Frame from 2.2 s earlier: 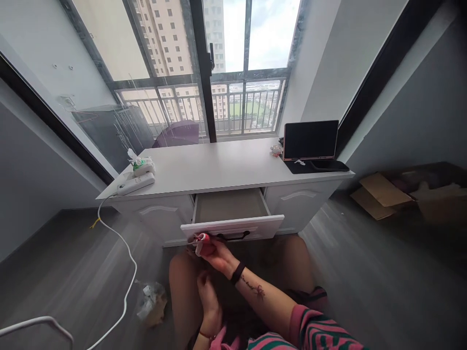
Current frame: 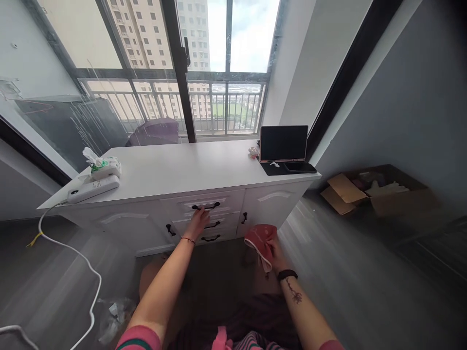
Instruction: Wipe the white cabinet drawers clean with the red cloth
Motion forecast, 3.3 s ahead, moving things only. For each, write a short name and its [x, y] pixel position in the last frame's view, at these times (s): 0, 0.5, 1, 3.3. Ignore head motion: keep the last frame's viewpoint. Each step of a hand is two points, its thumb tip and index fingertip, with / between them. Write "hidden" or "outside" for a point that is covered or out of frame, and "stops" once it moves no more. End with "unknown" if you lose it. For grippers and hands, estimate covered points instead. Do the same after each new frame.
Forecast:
white drawer with black handle: [212, 224] [212, 224] [212, 224] [211, 246]
left hand: [204, 208]/[202, 210] [164, 275]/[166, 263] [157, 280]/[159, 266] [209, 248]/[209, 249]

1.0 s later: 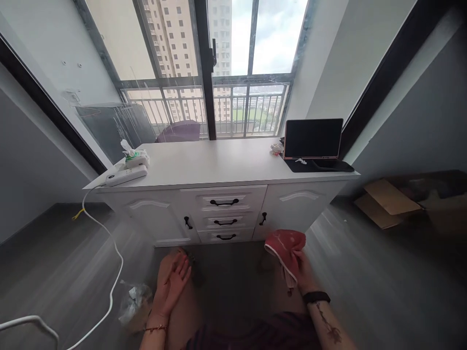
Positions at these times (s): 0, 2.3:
white drawer with black handle: [225, 221] [227, 242]
left hand: [174, 266]/[176, 253] [225, 244]/[224, 245]

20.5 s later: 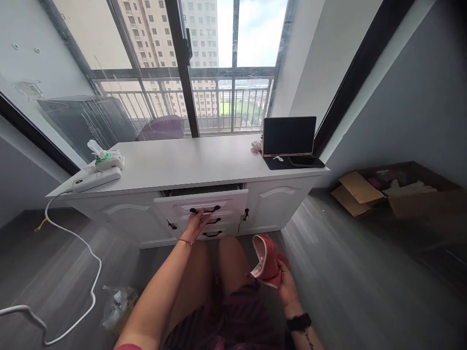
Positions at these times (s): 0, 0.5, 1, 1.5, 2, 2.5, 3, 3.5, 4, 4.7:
red cloth: hidden hidden [241, 290] [222, 304] [207, 305] [219, 296] [209, 279] [200, 277] [200, 287] [209, 262]

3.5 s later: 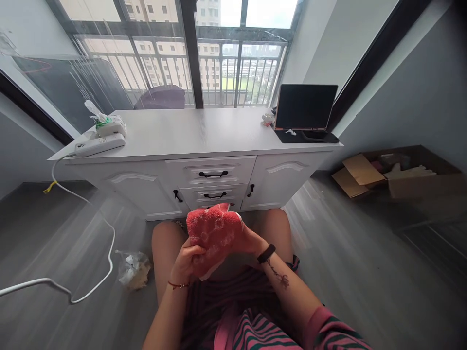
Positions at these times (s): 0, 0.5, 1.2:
red cloth: [213, 236] [215, 244] [222, 224]
left hand: [206, 251]/[203, 241] [210, 257]/[205, 245] [215, 234]/[212, 222]

